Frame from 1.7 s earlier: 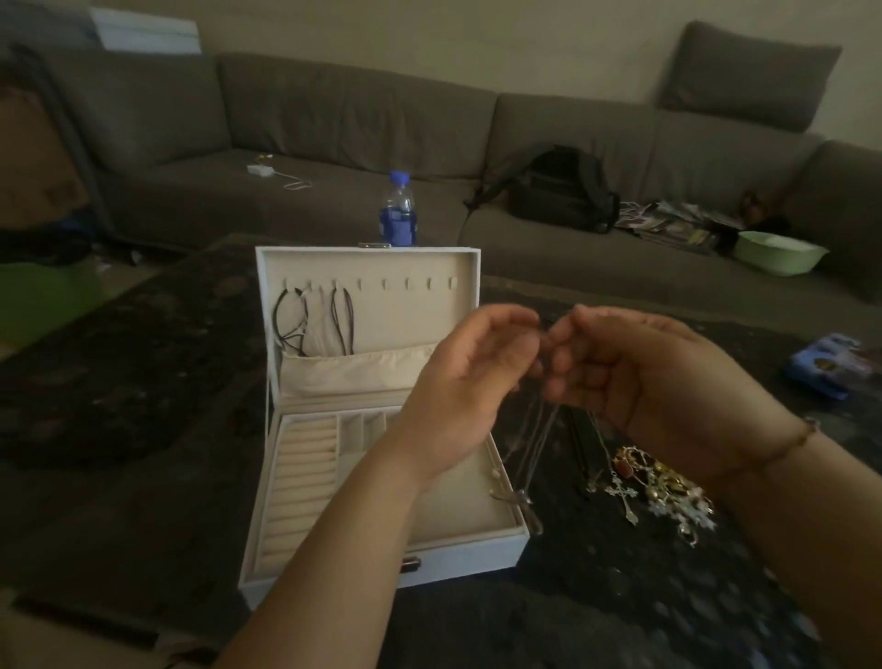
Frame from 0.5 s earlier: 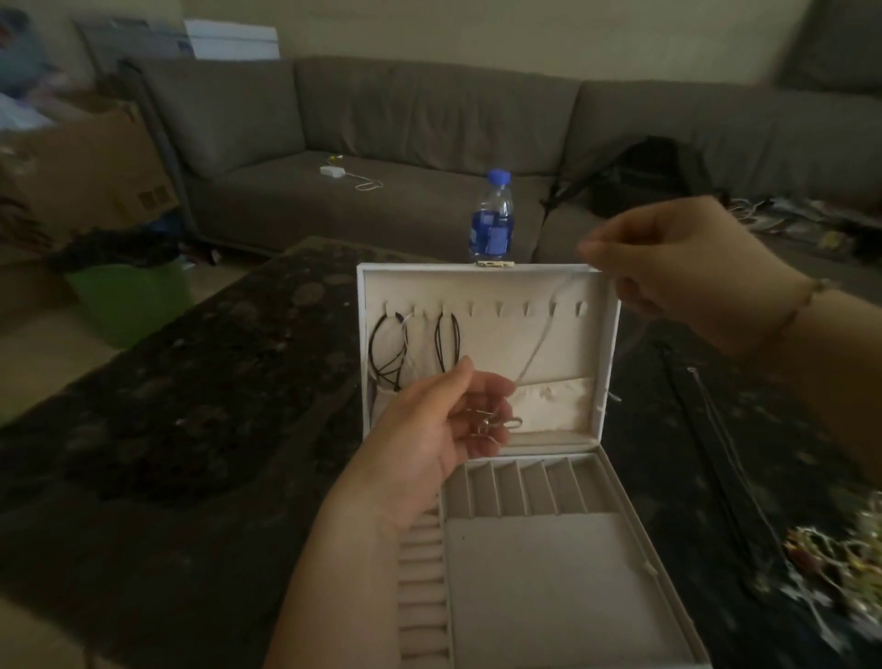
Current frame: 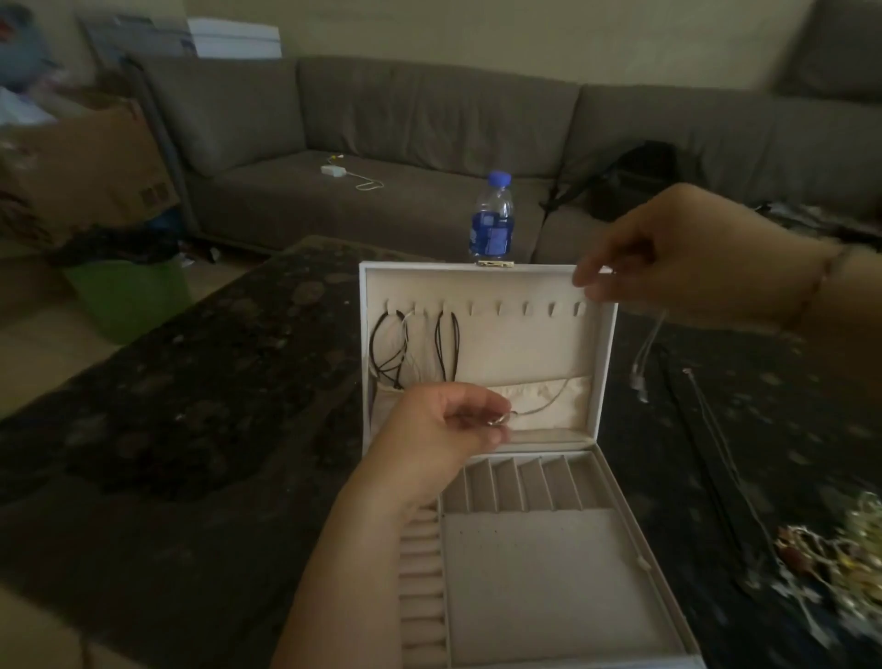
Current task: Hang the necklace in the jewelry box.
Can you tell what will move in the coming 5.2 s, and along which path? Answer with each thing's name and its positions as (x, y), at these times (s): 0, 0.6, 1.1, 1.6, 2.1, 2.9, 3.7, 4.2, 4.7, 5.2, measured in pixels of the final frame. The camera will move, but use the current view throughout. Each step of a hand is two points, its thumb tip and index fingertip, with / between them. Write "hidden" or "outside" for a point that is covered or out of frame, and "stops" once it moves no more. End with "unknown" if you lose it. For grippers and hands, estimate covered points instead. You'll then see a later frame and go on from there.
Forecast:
thin silver chain necklace with pendant: (562, 386) (538, 321) (514, 308) (489, 300) (480, 317) (499, 378) (478, 347) (474, 356) (474, 349) (474, 349)
left hand: (500, 439)/(512, 411) (464, 361)/(473, 367) (506, 312)/(534, 324) (464, 277)/(445, 295) (465, 316)/(455, 342) (509, 440)/(522, 441) (489, 426)/(497, 397) (491, 430)/(509, 404) (480, 433)/(495, 413) (732, 497)/(729, 467)
right hand: (584, 287)/(573, 281) (583, 257)/(585, 265) (510, 279)/(515, 282) (520, 295)/(533, 335) (504, 329)/(513, 374) (525, 409)/(499, 440) (482, 357)/(485, 386) (478, 389)/(495, 404) (519, 409)/(470, 397) (853, 596)/(841, 586)

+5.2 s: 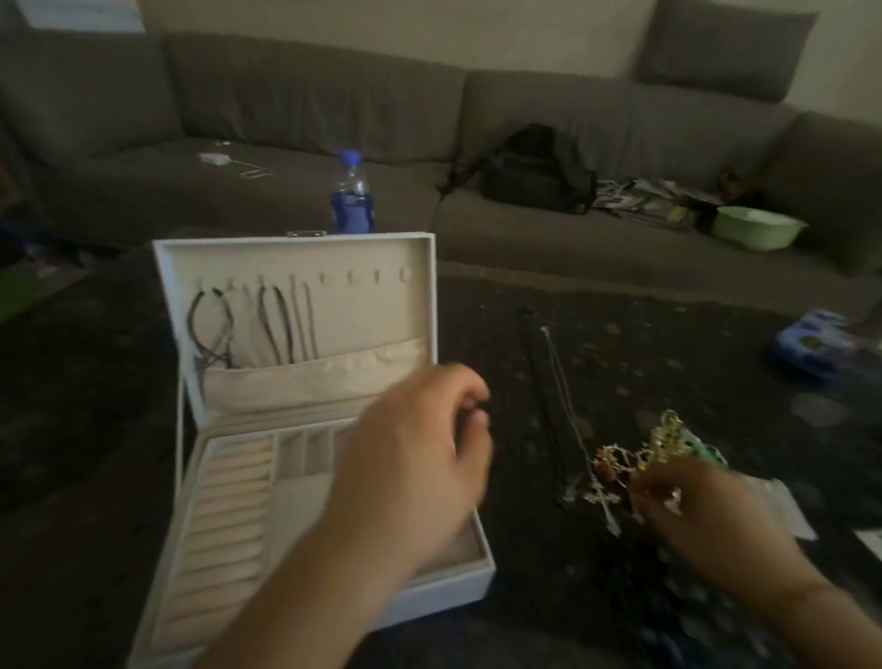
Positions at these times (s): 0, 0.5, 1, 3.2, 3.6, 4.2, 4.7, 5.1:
silver chain necklace with cross pendant: (572, 421) (572, 421) (583, 442) hidden hidden hidden (339, 292) (299, 271)
left hand: (491, 417)/(496, 394) (591, 495)/(589, 488) (582, 496)/(580, 487) unknown
right hand: (622, 489)/(611, 483) (590, 505)/(600, 489) (586, 540)/(595, 512) unknown

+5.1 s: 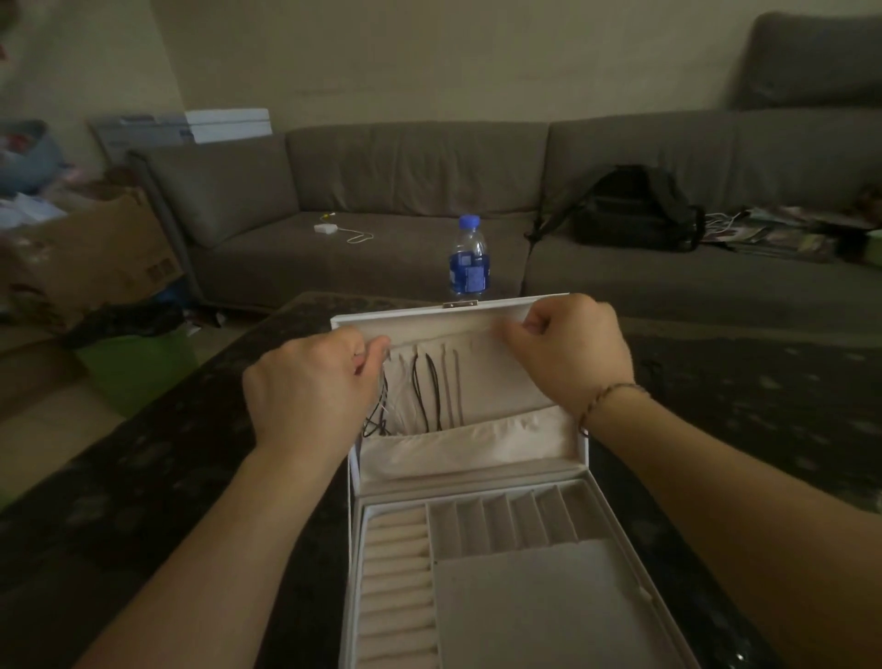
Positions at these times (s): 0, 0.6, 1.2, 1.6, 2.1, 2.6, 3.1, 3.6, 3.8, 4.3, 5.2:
silver chain necklace with cross pendant: (448, 338) (467, 349) (505, 404) (503, 425) (512, 408) (479, 382) (479, 394) (479, 383) stops
left hand: (386, 345)/(357, 379) (401, 399)/(403, 403) (515, 463)/(493, 477) (535, 514)/(521, 519) (491, 463)/(493, 415) (504, 492)/(501, 483) (510, 495)/(499, 496) (498, 481)/(496, 474) (492, 473)/(483, 473) (579, 485)/(551, 455) (747, 589)/(762, 569)
right hand: (505, 316)/(518, 348) (500, 321)/(519, 361) (539, 456)/(518, 460) (522, 474)/(506, 492) (531, 452)/(521, 483) (475, 392)/(464, 408) (509, 400)/(486, 397) (511, 448)/(474, 426) (506, 435)/(469, 428) (790, 541)/(772, 526) (743, 597)/(762, 569)

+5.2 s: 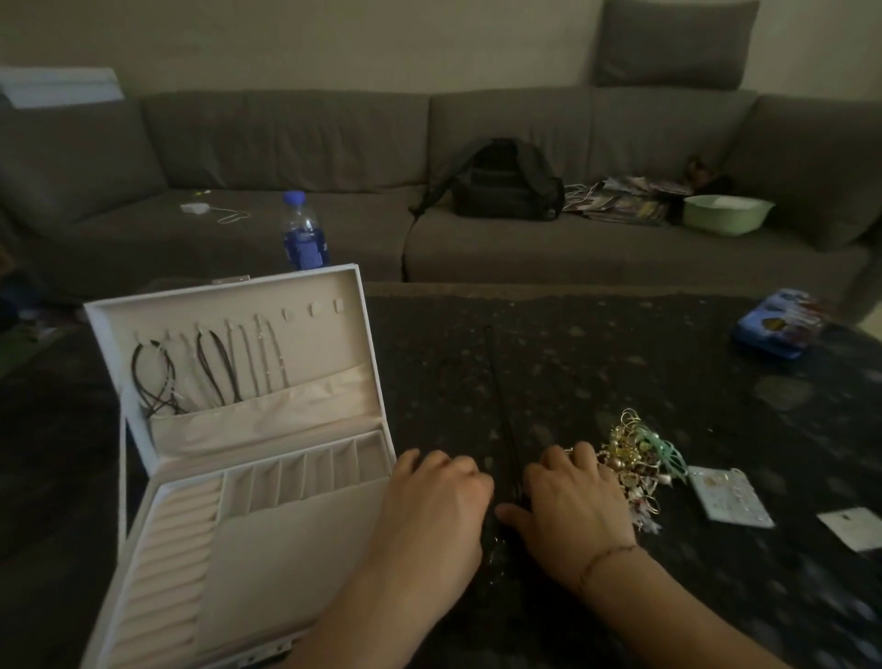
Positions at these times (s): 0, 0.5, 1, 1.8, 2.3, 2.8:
black cord necklace: (502, 407) (502, 407) (502, 407) (510, 474) (495, 498) (492, 504)
left hand: (480, 496)/(501, 478) (497, 563)/(511, 517) (555, 576)/(520, 537) (537, 661)/(571, 589) unknown
right hand: (491, 504)/(518, 480) (508, 539)/(494, 524) (526, 523)/(513, 505) (516, 594)/(498, 577) (486, 642)/(467, 625) (489, 625)/(474, 619)

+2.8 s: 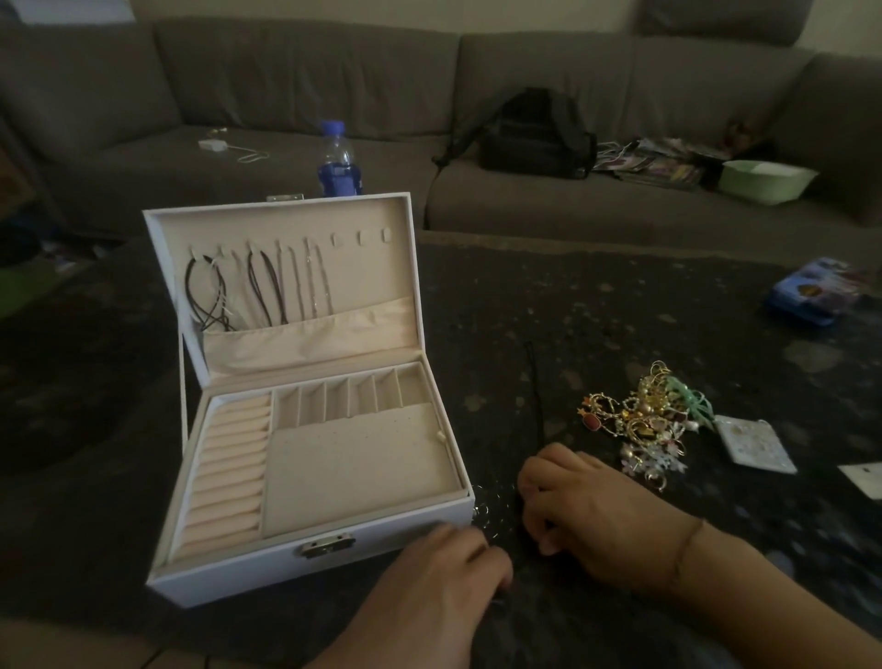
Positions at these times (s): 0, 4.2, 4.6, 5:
black cord necklace: (537, 428) (387, 386) (394, 385) (401, 453)
left hand: (507, 567)/(509, 518) (268, 422)/(303, 406) (280, 419)/(277, 469) (270, 420)/(208, 477)
right hand: (525, 537)/(509, 533) (501, 309)/(510, 263) (529, 247)/(545, 266) (585, 467)/(608, 482)

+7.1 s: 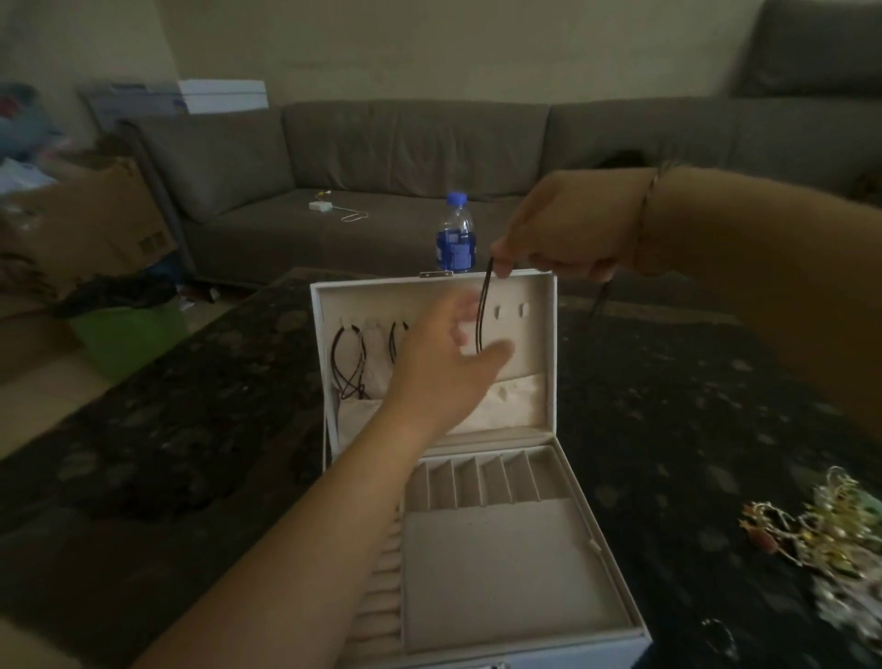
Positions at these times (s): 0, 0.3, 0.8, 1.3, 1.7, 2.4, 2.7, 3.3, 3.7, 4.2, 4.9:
black cord necklace: (484, 301) (491, 301) (481, 299) (480, 328) (493, 361) (478, 353) stops
left hand: (509, 335)/(494, 300) (473, 301)/(487, 302) (464, 296)/(462, 300) (475, 342)/(474, 352) (473, 381)/(482, 373) (488, 421)/(489, 401) (480, 421)/(492, 394) (447, 394)/(457, 395) (464, 399)/(467, 393) (535, 411)/(530, 398) (881, 647)/(841, 585)
right hand: (495, 254)/(515, 271) (487, 284)/(500, 303) (494, 281)/(513, 313) (501, 365)/(498, 347) (537, 474)/(521, 451) (486, 362)/(470, 361) (515, 370)/(484, 362) (513, 421)/(488, 409) (502, 423)/(479, 410) (573, 466)/(538, 451) outside

